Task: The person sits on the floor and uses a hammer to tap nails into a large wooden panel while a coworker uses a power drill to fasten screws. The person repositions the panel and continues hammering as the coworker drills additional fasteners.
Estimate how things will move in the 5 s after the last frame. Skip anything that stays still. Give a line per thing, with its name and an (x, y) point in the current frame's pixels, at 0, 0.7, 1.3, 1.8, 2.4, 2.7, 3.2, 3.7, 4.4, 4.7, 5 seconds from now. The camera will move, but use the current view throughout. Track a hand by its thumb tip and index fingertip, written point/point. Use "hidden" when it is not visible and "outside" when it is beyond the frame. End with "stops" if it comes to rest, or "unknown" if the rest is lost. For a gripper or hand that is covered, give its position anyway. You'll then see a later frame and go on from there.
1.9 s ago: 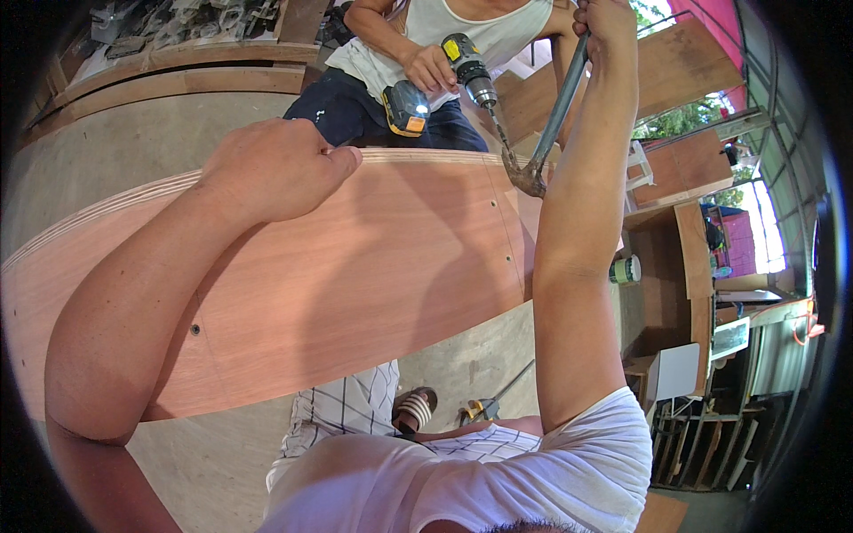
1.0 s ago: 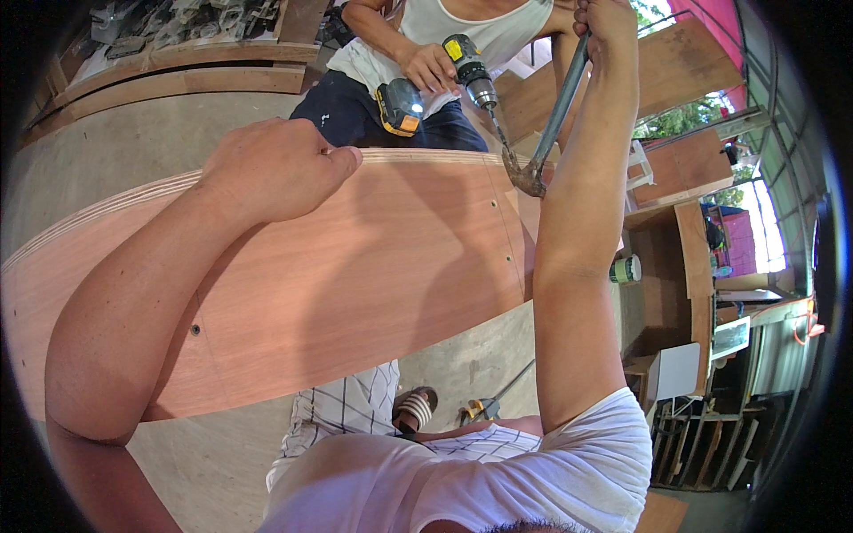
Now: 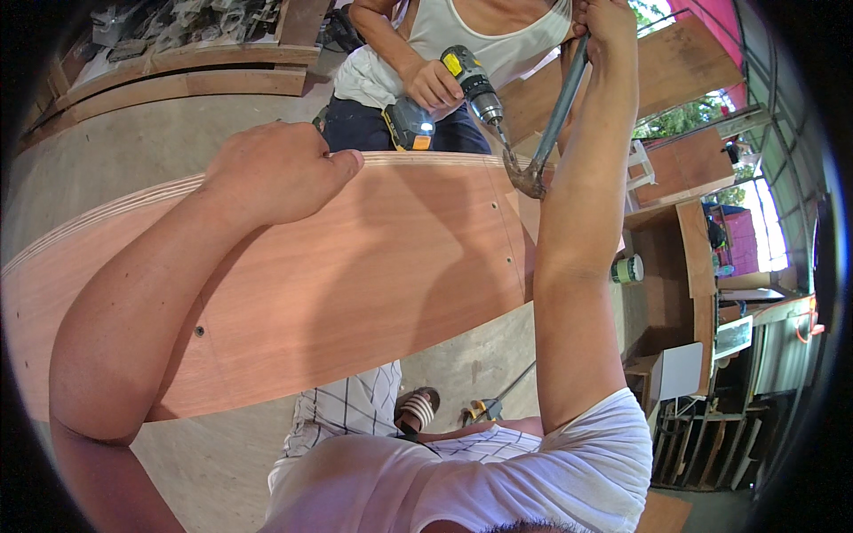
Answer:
claw hammer with long gray handle: (556, 123) (557, 118) (558, 107) (548, 106) (662, 306) (560, 377) (469, 405) (458, 381) (463, 356) stops
left hand: (349, 160)/(302, 176) (350, 158)/(305, 176) (353, 154)/(313, 168) (355, 154)/(312, 162) (337, 148)/(296, 161) (317, 149)/(268, 173) (279, 134)/(238, 159) (282, 137)/(254, 145) (367, 236)/(342, 184) (82, 421)/(71, 405) (106, 481)/(119, 493)
right hand: outside outside outside (544, 68)/(530, 66) (657, 291)/(652, 292) (556, 378)/(554, 377) (468, 411)/(473, 406) (473, 363)/(478, 348) (549, 373)/(548, 372) (448, 495)/(451, 482) (380, 489)/(384, 480)

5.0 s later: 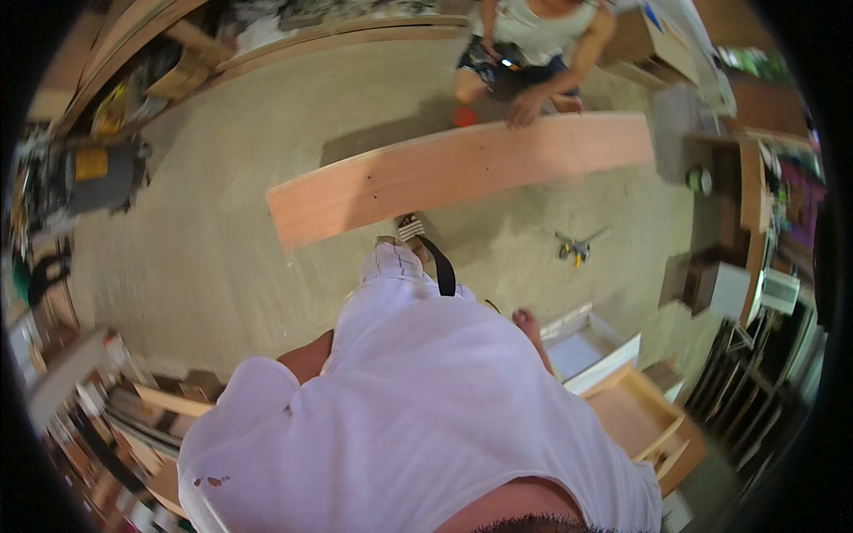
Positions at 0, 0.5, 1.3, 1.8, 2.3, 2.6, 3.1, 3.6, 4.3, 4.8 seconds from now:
large plywood panel assembly: (464, 167) (464, 167) (464, 167) (435, 189) (445, 185) stops
left hand: (363, 321)/(354, 330) (270, 249)/(289, 267) (277, 186)/(284, 203) (307, 198)/(310, 211) (341, 204)/(339, 204) (340, 206)/(330, 205) (325, 191)/(313, 186) (324, 188)/(310, 185) stops
right hand: (512, 315)/(514, 311) (417, 349)/(428, 346) (311, 274)/(335, 269) (359, 192)/(386, 218) (359, 198)/(384, 219) (357, 202)/(382, 221) (434, 198)/(461, 219) stops

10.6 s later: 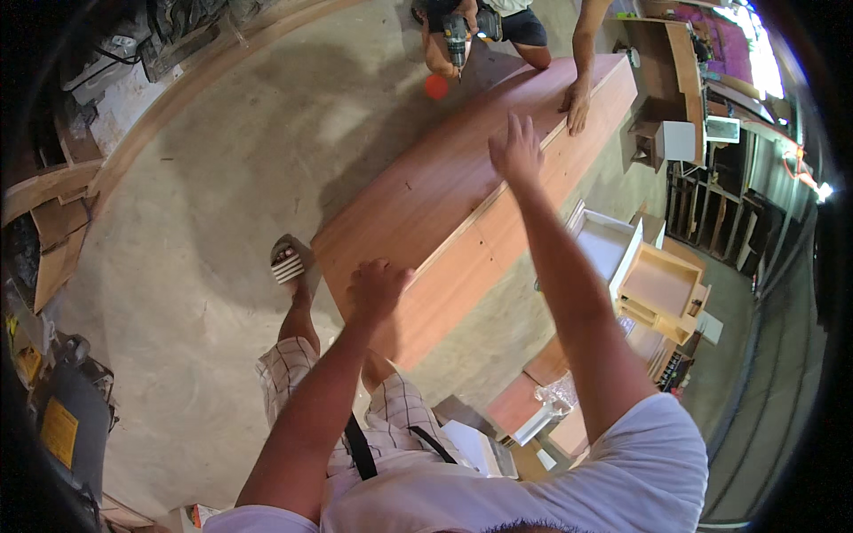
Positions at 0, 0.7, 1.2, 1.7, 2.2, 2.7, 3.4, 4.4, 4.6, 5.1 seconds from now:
large plywood panel assembly: (467, 200) (468, 198) (472, 197) (468, 204) (470, 207) (465, 202) (465, 193) (428, 173) stops
left hand: (404, 275)/(379, 265) (348, 276)/(351, 284) (347, 280)/(352, 290) (351, 289)/(356, 299) (342, 280)/(351, 278) (336, 284)/(344, 283) (318, 278)/(324, 276) (287, 260)/(299, 254) (284, 261)/(297, 255) (292, 264)/(304, 259)
right hand: (491, 148)/(514, 121) (440, 333)/(435, 336) (444, 334)/(439, 336) (452, 335)/(443, 340) (459, 342)/(446, 344) (462, 343)/(448, 350) (459, 343)/(442, 340) (371, 305)/(365, 302) (362, 302)/(359, 302) (376, 303)/(364, 302)

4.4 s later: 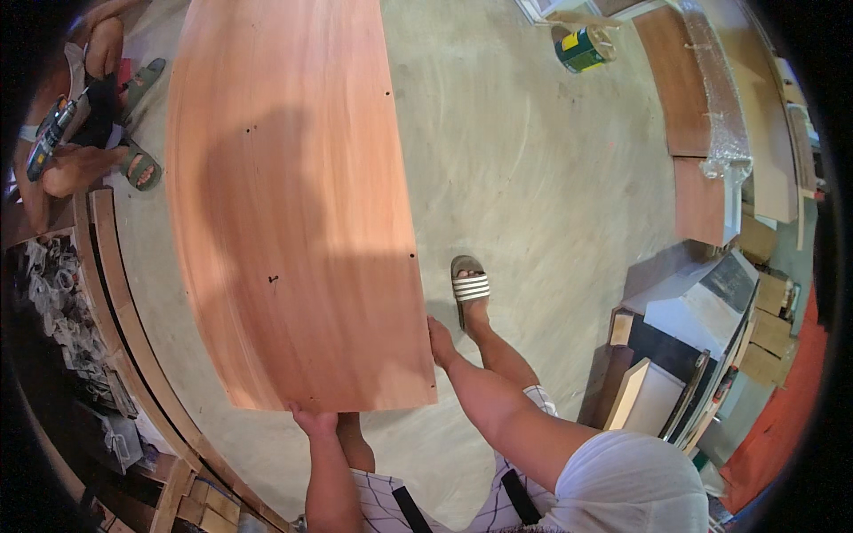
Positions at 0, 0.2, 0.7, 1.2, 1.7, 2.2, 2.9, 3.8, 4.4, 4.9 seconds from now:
large plywood panel assembly: (293, 173) (297, 172) (302, 170) (307, 171) (281, 123) stops
left hand: (287, 398)/(298, 376) (291, 396)/(301, 374) (300, 390)/(312, 368) (313, 378)/(328, 372) (276, 457)/(286, 466) (334, 419)/(337, 428) (520, 51)/(500, 98) (406, 138)/(405, 123) (364, 127)/(355, 115) (354, 115)/(344, 105)
right hand: (419, 322)/(415, 321) (417, 319)/(419, 318) (425, 310)/(421, 316) (458, 319)/(457, 327) (549, 356)/(544, 352) (634, 378)/(632, 372) (694, 87)/(688, 92) outside outside outside

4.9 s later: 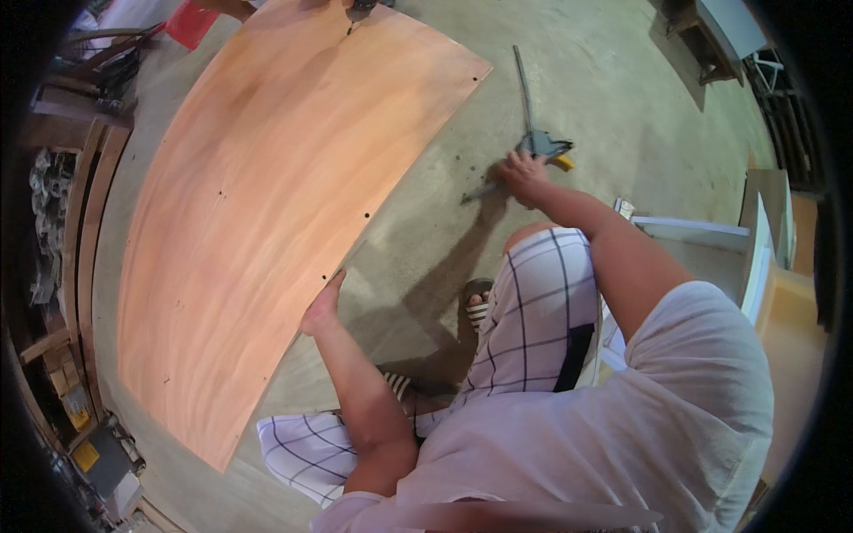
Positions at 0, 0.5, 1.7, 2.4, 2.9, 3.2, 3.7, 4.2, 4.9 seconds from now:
claw hammer with long gray handle: (513, 176) (541, 195) hidden (550, 187) stops
gray and yellow bar clamp: (536, 140) (557, 152) (547, 158) stops
left hand: (289, 300)/(303, 272) (296, 303)/(309, 273) (299, 290)/(256, 265) (245, 277)/(207, 267) (253, 252)/(221, 237) (239, 284)/(215, 250) (252, 300)/(233, 266) (262, 307)/(236, 271) (262, 292)/(238, 257)
right hand: (511, 183)/(504, 169) (522, 182)/(515, 154) (399, 153)/(372, 117) (386, 154)/(366, 116) (384, 144)/(368, 110) (392, 133)/(375, 99) (396, 152)/(386, 113) (397, 193)/(406, 160) (403, 349)/(429, 306)

